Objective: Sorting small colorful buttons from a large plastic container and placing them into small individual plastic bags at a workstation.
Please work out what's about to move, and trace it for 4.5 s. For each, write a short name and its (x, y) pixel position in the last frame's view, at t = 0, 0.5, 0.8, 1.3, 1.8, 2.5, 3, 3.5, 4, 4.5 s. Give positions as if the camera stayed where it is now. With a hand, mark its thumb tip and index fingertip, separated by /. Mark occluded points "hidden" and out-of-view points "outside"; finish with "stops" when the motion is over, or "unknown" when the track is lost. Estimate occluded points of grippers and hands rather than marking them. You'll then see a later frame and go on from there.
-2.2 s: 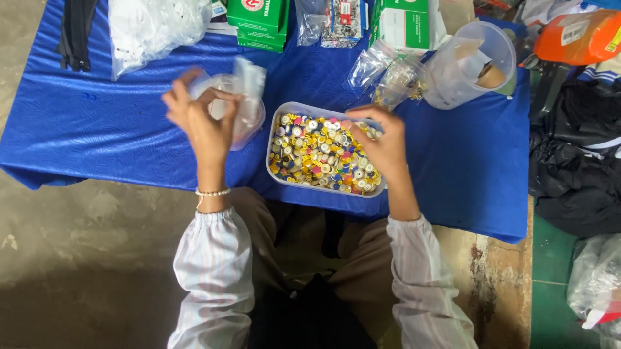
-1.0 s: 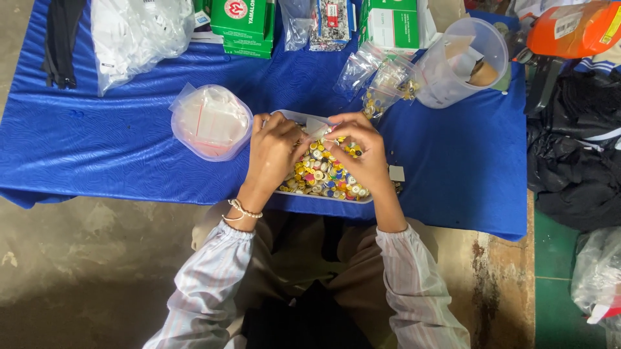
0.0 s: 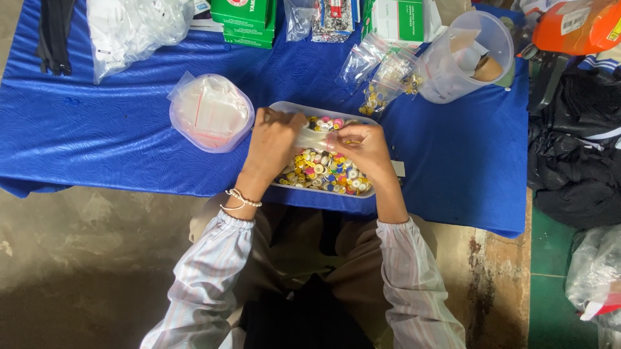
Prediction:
left hand: (296, 147)/(300, 124) (325, 144)/(321, 131) (322, 147)/(320, 125) (321, 155)/(326, 129) (328, 160)/(329, 141) (321, 155)/(324, 135) (316, 150)/(320, 123) (320, 157)/(323, 138) (316, 153)/(320, 130) (323, 161)/(327, 142)
right hand: (322, 144)/(328, 136) (330, 134)/(332, 127) (346, 169)/(342, 163) (343, 169)/(341, 163) (338, 154)/(337, 142) (341, 147)/(344, 141) (337, 181)/(333, 175) (339, 153)/(334, 146) (334, 186)/(332, 181) (338, 157)/(336, 150)

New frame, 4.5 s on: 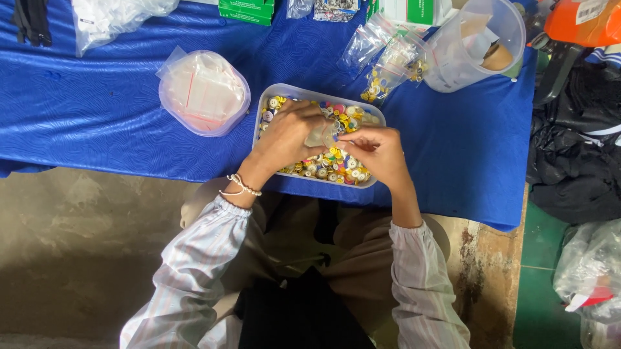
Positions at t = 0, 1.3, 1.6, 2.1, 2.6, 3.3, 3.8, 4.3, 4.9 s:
small clear plastic bag: (320, 134) (316, 129) (315, 129) (310, 123) (311, 125) (310, 123) (319, 131) (309, 123) (307, 122)
left hand: (322, 149)/(327, 129) (315, 143)/(317, 123) (315, 143)/(317, 125) (313, 138)/(317, 115) (312, 139)/(317, 117) (313, 139)/(316, 116) (318, 146)/(320, 128) (311, 139)/(314, 117) (309, 137)/(312, 114)
right hand: (338, 146)/(336, 138) (339, 145)/(334, 139) (338, 135)/(333, 126) (330, 147)/(329, 143) (332, 152)/(330, 141) (320, 154)/(321, 150) (326, 137)/(333, 134) (329, 154)/(326, 149) (314, 159)/(309, 153)

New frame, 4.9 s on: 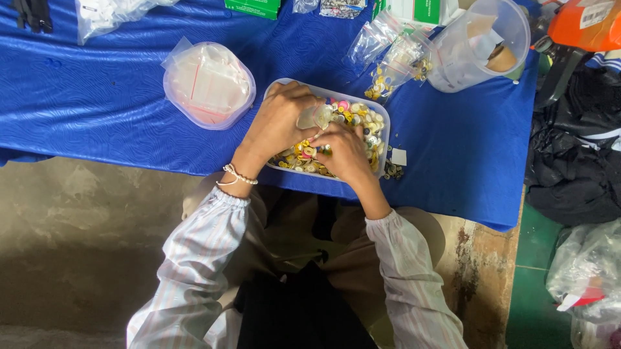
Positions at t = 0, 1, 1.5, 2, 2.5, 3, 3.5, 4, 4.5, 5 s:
right hand: (318, 155)/(313, 149) (331, 124)/(335, 110) (325, 139)/(323, 136) (329, 124)/(328, 118) (316, 146)/(319, 141) (331, 132)/(329, 120) (338, 134)/(340, 132) (328, 140)/(327, 134) (322, 148)/(320, 145) (317, 148)/(315, 143)

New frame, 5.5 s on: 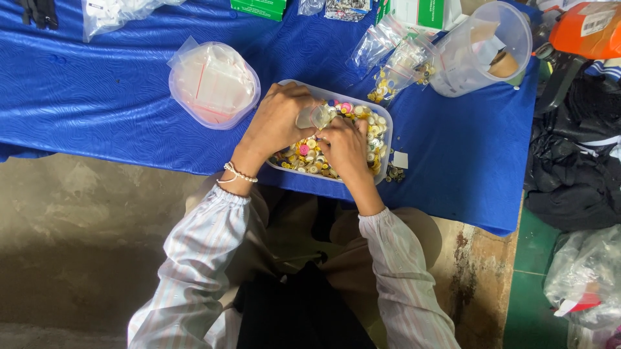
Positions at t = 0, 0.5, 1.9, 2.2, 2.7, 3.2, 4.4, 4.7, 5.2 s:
blue and white button: hidden hidden (329, 120) (326, 121) (329, 113) (335, 110) (348, 110) (333, 116) (331, 117)
left hand: (315, 132)/(316, 112) (316, 136)/(320, 115) (315, 133)/(321, 111) (316, 134)/(322, 112) (315, 135)/(321, 113) (317, 136)/(322, 114) (315, 107)/(332, 99) (331, 121)/(333, 112) (326, 117)/(326, 112)
right hand: (322, 144)/(319, 138) (327, 124)/(323, 113) (327, 128)/(331, 118) (323, 129)/(327, 120) (327, 121)/(325, 109) (338, 113)/(338, 106) (343, 117)/(349, 101) (332, 120)/(331, 108) (328, 120)/(330, 109)

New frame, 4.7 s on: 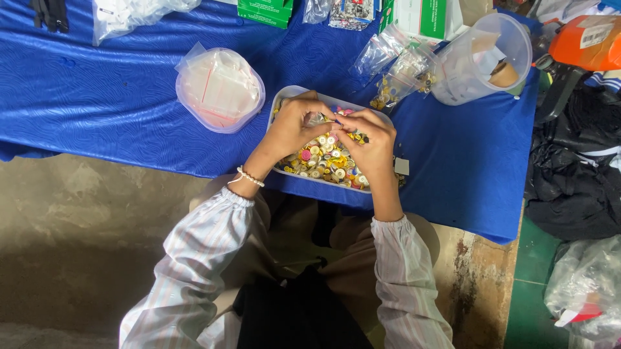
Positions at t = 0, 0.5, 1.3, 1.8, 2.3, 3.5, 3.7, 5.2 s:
small clear plastic bag: (314, 119) (310, 116) (309, 114) (309, 117) (311, 136) (305, 108) (301, 108) (294, 104)
left hand: (334, 127)/(336, 118) (329, 123)/(329, 117) (332, 117)/(336, 110) (332, 119)/(330, 112) (344, 133)/(347, 120) (318, 128)/(318, 93) (312, 125)/(314, 91) (304, 121)/(304, 88)
right hand: (335, 126)/(335, 114) (331, 126)/(333, 115) (336, 119)/(334, 112) (336, 126)/(334, 114) (335, 126)/(339, 111) (325, 119)/(320, 118) (316, 126)/(319, 131) (322, 124)/(324, 115)

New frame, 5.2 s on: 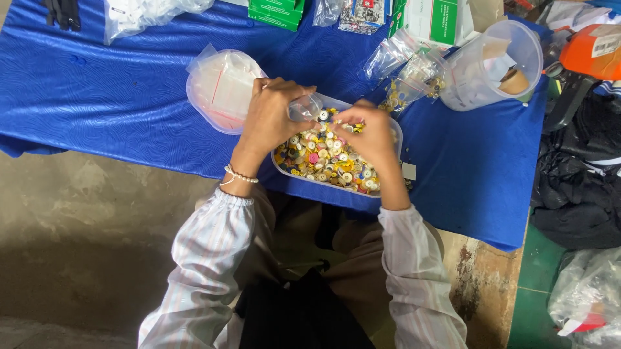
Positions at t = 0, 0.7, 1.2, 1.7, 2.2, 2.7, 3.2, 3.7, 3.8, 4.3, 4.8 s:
small clear plastic bag: (304, 109) (303, 107) (305, 110) (302, 115) (302, 107) (310, 115) (296, 95) (296, 95) (296, 96) (298, 99) (306, 109)
left hand: (313, 125)/(314, 93) (311, 125)/(315, 88) (312, 127)/(316, 95) (302, 132)/(306, 103) (312, 126)/(313, 92) (314, 132)/(319, 101) (314, 110)/(306, 73) (316, 112)/(304, 73) (315, 112)/(304, 75) (311, 112)/(307, 77) (317, 131)/(314, 92)
right hand: (331, 129)/(332, 120) (287, 158)/(288, 153) (337, 127)/(338, 116) (310, 139)/(311, 132) (297, 157)/(296, 160) (345, 116)/(344, 112) (286, 144)/(290, 137) (344, 148)/(346, 141) (339, 132)/(342, 126) (315, 125)/(312, 120) (329, 103)/(332, 93)

